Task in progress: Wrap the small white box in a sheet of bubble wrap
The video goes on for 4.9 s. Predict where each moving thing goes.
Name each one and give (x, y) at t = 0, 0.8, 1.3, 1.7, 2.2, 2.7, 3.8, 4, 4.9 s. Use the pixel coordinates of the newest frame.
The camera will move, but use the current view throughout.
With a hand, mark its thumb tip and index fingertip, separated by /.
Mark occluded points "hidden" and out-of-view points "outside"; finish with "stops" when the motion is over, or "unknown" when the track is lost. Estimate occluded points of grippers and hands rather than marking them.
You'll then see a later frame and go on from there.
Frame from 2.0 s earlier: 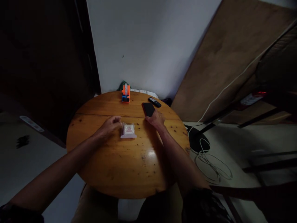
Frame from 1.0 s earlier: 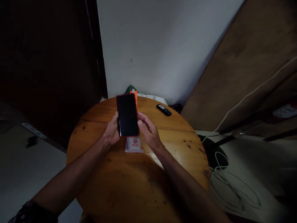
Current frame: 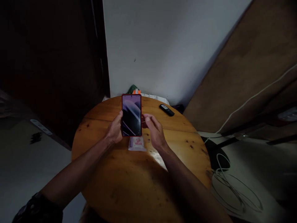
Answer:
smartphone in red case: (132, 115) (139, 106) (140, 106) (155, 106) (155, 119) stops
left hand: (123, 109)/(133, 110) (129, 111)/(131, 110) (131, 113)/(133, 110) (127, 112)/(128, 110) (132, 125)/(132, 123) (132, 135)/(130, 136) (134, 139)/(135, 137) (133, 139)/(136, 133) (132, 137)/(131, 128)
right hand: (146, 117)/(141, 117) (142, 123)/(141, 123) (144, 123)/(141, 122) (157, 120)/(157, 121) (164, 120)/(167, 125) (135, 128)/(139, 134) (138, 143)/(132, 142) (139, 147)/(132, 143) (146, 138)/(145, 132)

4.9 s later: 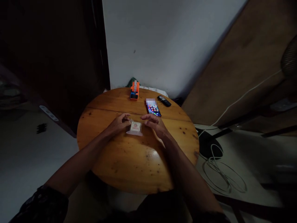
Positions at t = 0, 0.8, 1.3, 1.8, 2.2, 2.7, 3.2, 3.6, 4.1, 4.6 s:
small white box: (136, 127) (136, 129) (127, 141) (128, 139) (130, 139) (131, 133) (134, 131) stops
bubble wrap sheet: (135, 129) (136, 128) (136, 133) (131, 128) (135, 127) (136, 123) (134, 126) (133, 131) (128, 129) (129, 132)
left hand: (131, 123)/(131, 116) (134, 127)/(134, 117) (135, 123)/(136, 121) (133, 120)/(128, 122) (133, 117)/(129, 120) (130, 123)/(128, 118) (117, 119)/(118, 113) (125, 123)/(131, 119) (125, 124)/(124, 117) (126, 124)/(132, 119)
right hand: (143, 123)/(142, 119) (142, 118)/(142, 119) (154, 111)/(153, 115) (139, 121)/(141, 122) (143, 119)/(143, 123) (147, 116)/(148, 122) (154, 120)/(153, 114) (147, 121)/(143, 118) (147, 123)/(146, 124) (148, 122)/(143, 121)

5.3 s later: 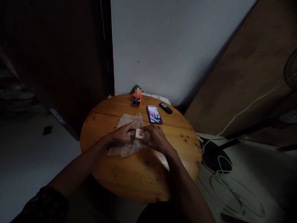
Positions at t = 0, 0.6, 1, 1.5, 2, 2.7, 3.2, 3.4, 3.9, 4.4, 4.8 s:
small white box: (140, 134) (169, 134) (169, 136) (169, 136) (169, 136) (167, 134) (141, 132) (140, 133) (136, 137) stops
bubble wrap sheet: (127, 135) (128, 136) (129, 132) (136, 138) (132, 139) stops
left hand: (131, 139)/(138, 123) (134, 152)/(142, 137) (137, 156)/(142, 139) (135, 158)/(140, 136) (145, 157)/(146, 142) (148, 163)/(147, 143) (145, 165)/(144, 147) (132, 154)/(131, 139) (129, 154)/(130, 135) stops
right hand: (142, 139)/(141, 130) (157, 132)/(158, 124) (134, 138)/(134, 133) (145, 151)/(143, 135) (146, 149)/(144, 135) (161, 134)/(163, 128) (140, 132)/(139, 129) (138, 137)/(138, 130) (135, 142)/(136, 130) stops

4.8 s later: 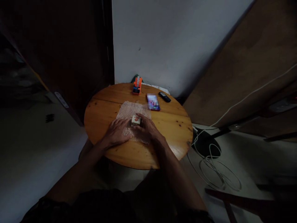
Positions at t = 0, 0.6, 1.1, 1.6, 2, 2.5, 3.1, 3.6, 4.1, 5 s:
small white box: (136, 121) (136, 122) (137, 121) (137, 122) (136, 124) (133, 123) (134, 121) (134, 121) (134, 121) (140, 127)
bubble wrap sheet: (133, 122) (134, 120) (135, 114) (135, 114) (135, 117) (136, 116) (135, 117) (134, 116) (138, 114) (141, 119)
left hand: (129, 135)/(130, 120) (130, 135)/(130, 122) (133, 123)/(131, 124) (137, 120)/(132, 123) (136, 122)/(133, 123) (129, 118)/(127, 116) (120, 123)/(117, 125) (128, 118)/(124, 118) (133, 120)/(132, 119) (137, 126)/(140, 121)
right hand: (134, 126)/(135, 114) (143, 135)/(140, 135) (143, 121)/(143, 124) (143, 120)/(143, 123) (147, 123)/(147, 124) (136, 129)/(134, 127) (133, 125)/(131, 123) (133, 125)/(130, 122) (136, 128)/(133, 122) (148, 126)/(150, 118)

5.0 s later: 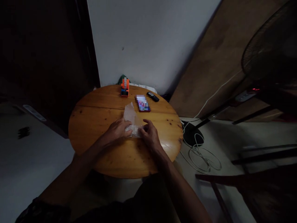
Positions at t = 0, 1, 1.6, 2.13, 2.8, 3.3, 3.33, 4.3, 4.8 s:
small white box: (133, 131) (129, 125) (129, 126) (130, 127) (130, 128) (129, 129) (129, 129) (128, 133) (128, 133)
bubble wrap sheet: (133, 123) (128, 118) (129, 121) (130, 122) (130, 120) (130, 119) (130, 118) (128, 132) (128, 132)
left hand: (130, 130)/(132, 125) (131, 129)/(132, 120) (131, 129)/(131, 125) (130, 129)/(129, 122) (130, 129)/(134, 126) (129, 129)/(133, 124) (129, 129)/(133, 124) (125, 137)/(130, 126) (122, 135)/(128, 129)
right hand: (141, 129)/(142, 120) (131, 134)/(126, 116) (133, 121)/(127, 120) (135, 120)/(129, 119) (131, 113)/(135, 113) (127, 110)/(132, 111) (128, 110)/(133, 111) (134, 137)/(129, 133) (133, 134)/(127, 133)

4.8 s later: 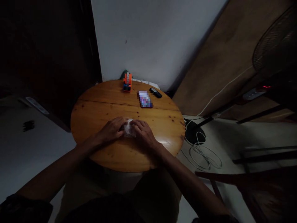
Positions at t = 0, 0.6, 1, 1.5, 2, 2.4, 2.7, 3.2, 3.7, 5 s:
small white box: (129, 129) (132, 124) (131, 122) (131, 121) (131, 121) (131, 120) (131, 119) (129, 118) stops
bubble wrap sheet: (129, 128) (132, 120) (130, 118) (131, 118) (131, 118) (131, 118) (131, 118) (129, 117) stops
left hand: (123, 130)/(130, 125) (130, 117)/(129, 117) (130, 119)/(128, 109) (130, 119)/(128, 106) (129, 119)/(128, 106) (129, 117)/(128, 106) (130, 115)/(128, 107) (128, 114)/(128, 109) (128, 114)/(128, 109) (130, 117)/(128, 108)
right hand: (134, 130)/(128, 128) (133, 116)/(135, 117) (133, 113)/(133, 114) (132, 109)/(133, 111) (130, 107)/(132, 103) (132, 107)/(133, 102) (134, 113)/(132, 105) (132, 122)/(127, 120) (132, 124)/(126, 122) (134, 123)/(130, 120)

